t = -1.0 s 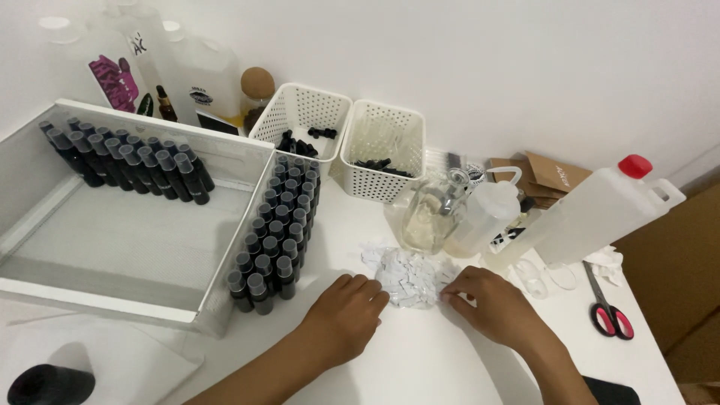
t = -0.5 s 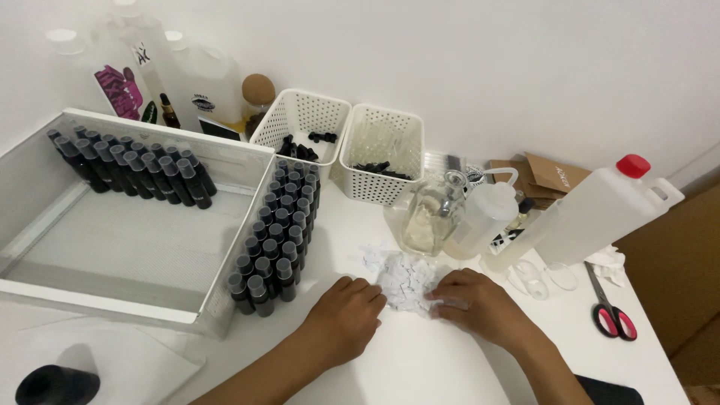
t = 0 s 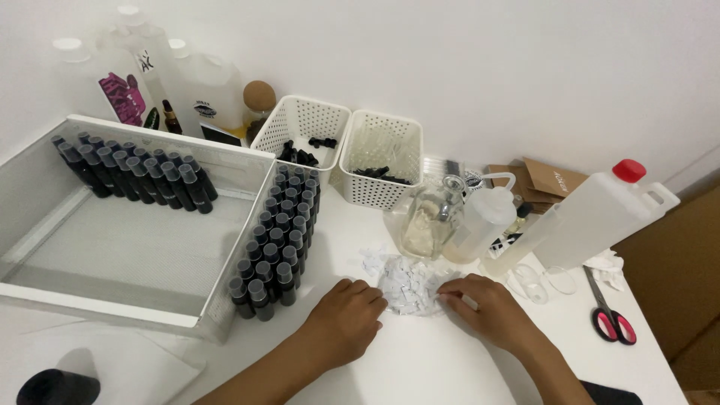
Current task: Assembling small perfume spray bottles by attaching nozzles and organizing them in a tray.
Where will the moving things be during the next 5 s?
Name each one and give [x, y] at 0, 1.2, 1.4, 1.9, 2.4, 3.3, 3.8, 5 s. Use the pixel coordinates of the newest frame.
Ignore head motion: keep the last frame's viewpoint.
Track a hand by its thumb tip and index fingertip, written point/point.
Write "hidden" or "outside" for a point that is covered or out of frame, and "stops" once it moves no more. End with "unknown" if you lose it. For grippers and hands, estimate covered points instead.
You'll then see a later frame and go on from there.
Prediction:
small white label sticker: hidden [460, 272] [445, 247] [421, 182] [422, 160] [420, 159] [418, 160] [413, 159]
left hand: [376, 324]/[376, 314] [403, 301]/[407, 284] [446, 253]/[444, 248] [414, 171]/[416, 177] [413, 163]/[418, 150] [409, 166]/[421, 150] [398, 173]/[418, 155] [403, 160]/[408, 155]
right hand: [444, 300]/[439, 295] [467, 272]/[463, 265] [445, 254]/[452, 236] [432, 193]/[429, 194] [434, 159]/[433, 162] [427, 161]/[425, 160] [423, 162]/[420, 164] [418, 168]/[415, 165]

